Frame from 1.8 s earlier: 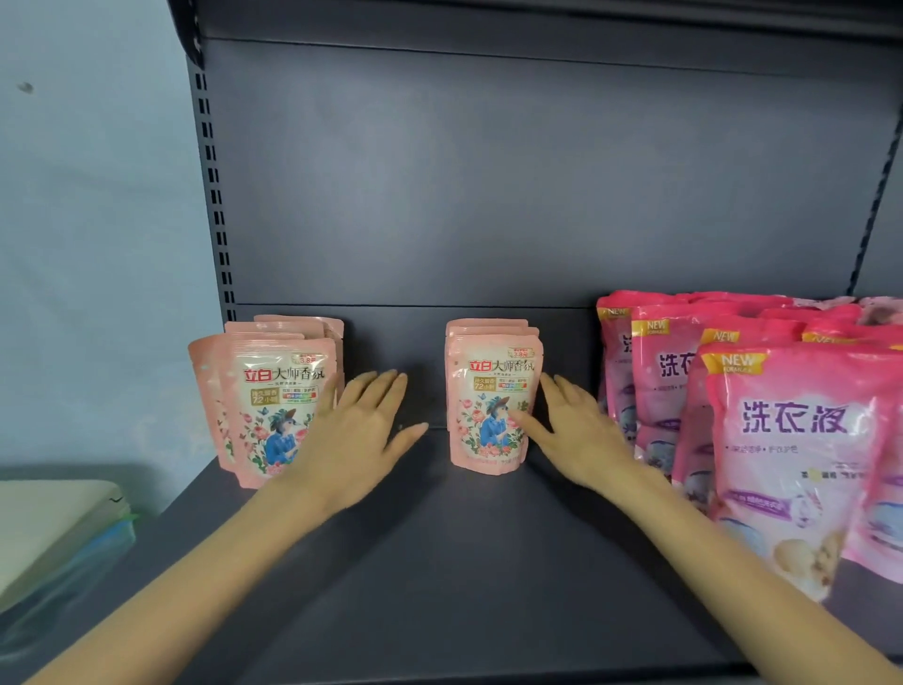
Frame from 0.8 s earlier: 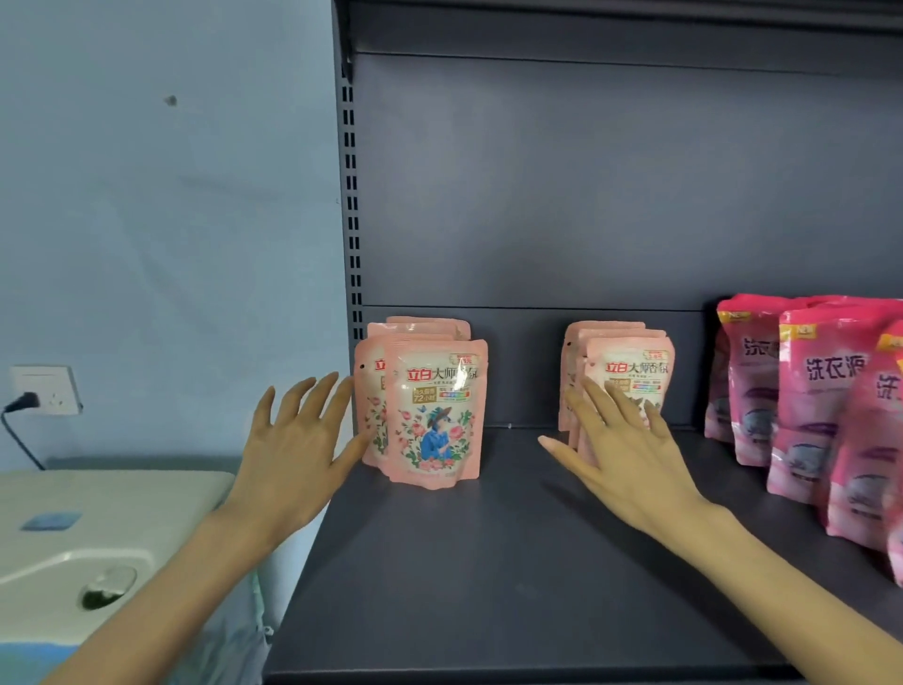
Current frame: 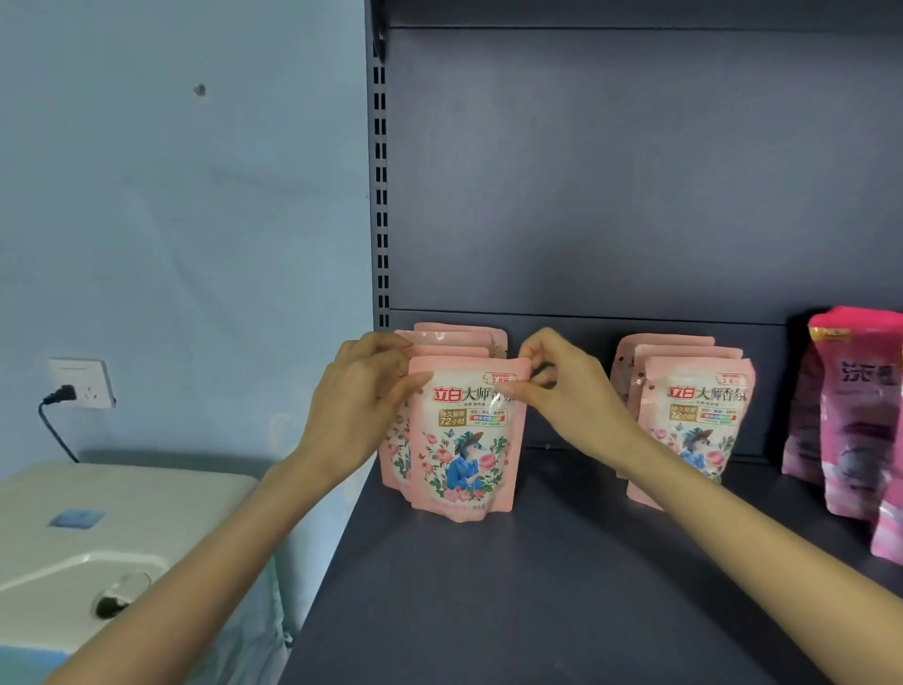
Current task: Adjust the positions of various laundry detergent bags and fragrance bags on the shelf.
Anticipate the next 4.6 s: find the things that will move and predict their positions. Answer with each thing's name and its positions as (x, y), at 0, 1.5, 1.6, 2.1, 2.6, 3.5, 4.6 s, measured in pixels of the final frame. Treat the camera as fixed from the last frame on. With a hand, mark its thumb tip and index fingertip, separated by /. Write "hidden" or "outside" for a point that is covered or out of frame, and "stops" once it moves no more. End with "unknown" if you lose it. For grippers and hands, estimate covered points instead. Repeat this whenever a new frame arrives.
light pink floral fragrance pouch: (466, 435) (706, 471) (712, 471) (702, 455) (703, 455) (716, 455) (716, 455)
left hand: (424, 369)/(405, 387) (673, 390)/(664, 386) (682, 391)/(669, 387) (681, 381)/(666, 378) (687, 391)/(675, 383) (466, 484)/(425, 468) (398, 379)/(383, 344)
right hand: (498, 381)/(518, 367) (755, 406)/(784, 387) (767, 410)/(792, 390) (755, 398)/(780, 384) (757, 397)/(774, 380) (755, 527)/(726, 424) (464, 391)/(474, 324)

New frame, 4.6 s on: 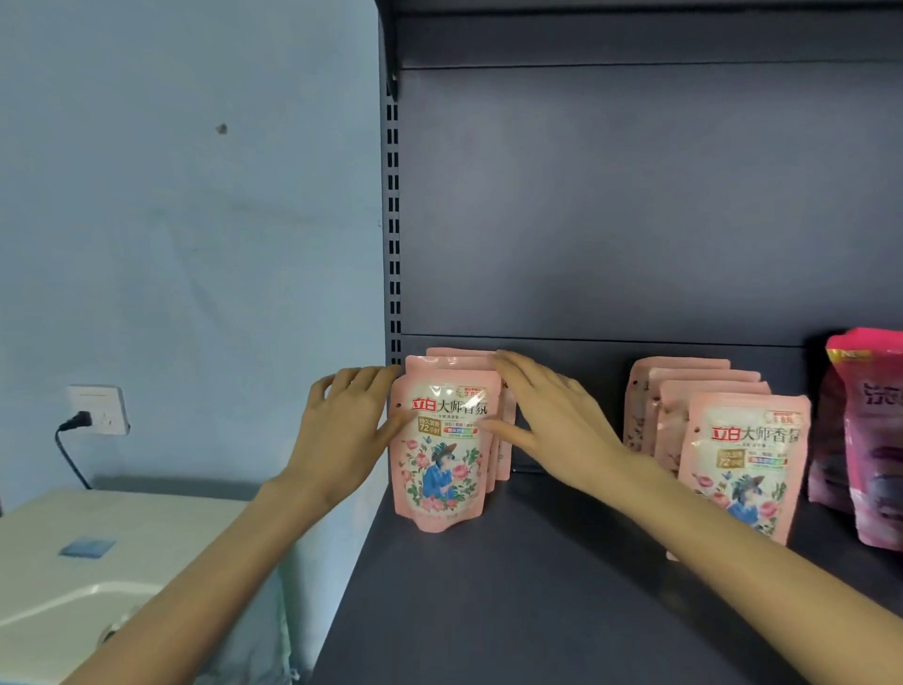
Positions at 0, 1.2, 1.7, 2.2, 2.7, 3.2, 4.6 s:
light pink floral fragrance pouch: (443, 448) (466, 504) (599, 540) (746, 525) (752, 506) (759, 512) (785, 503)
left hand: (411, 405)/(396, 370) (420, 447)/(418, 457) (549, 484)/(550, 485) (709, 474)/(723, 473) (714, 465)/(725, 458) (714, 487)/(714, 462) (380, 528)/(361, 511)
right hand: (478, 417)/(486, 349) (502, 434)/(517, 421) (645, 461)/(674, 445) (800, 454)/(821, 436) (815, 441)/(831, 427) (844, 471)/(851, 381) (525, 538)/(532, 438)

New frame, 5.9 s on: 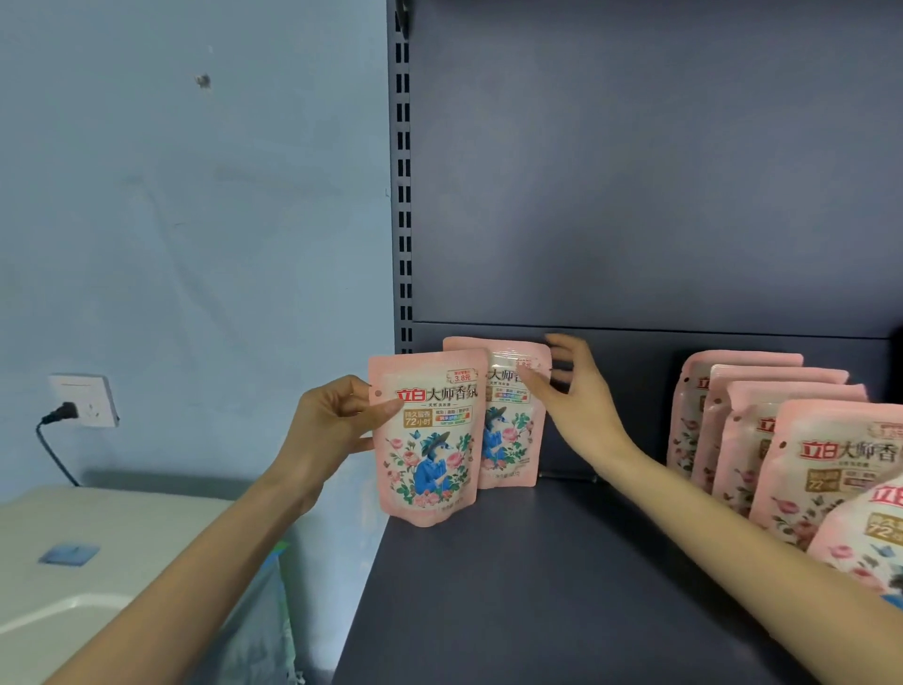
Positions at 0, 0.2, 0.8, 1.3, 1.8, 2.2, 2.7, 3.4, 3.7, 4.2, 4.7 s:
light pink floral fragrance pouch: (429, 436) (426, 442) (420, 481) (440, 575) (600, 624) (831, 671) outside outside outside outside outside
light pink floral fragrance pouch: (509, 414) (508, 414) (534, 452) (605, 515) (758, 592) outside outside outside outside outside outside
left hand: (397, 400)/(385, 409) (394, 408)/(384, 415) (382, 434)/(367, 446) (383, 496)/(358, 524) (546, 537)/(523, 573) (799, 593)/(772, 607) (823, 632)/(803, 646) outside outside outside outside
right hand: (525, 367)/(542, 334) (524, 376)/(530, 368) (544, 393)/(556, 391) (635, 429)/(658, 435) (788, 488)/(808, 501) outside outside outside outside outside outside

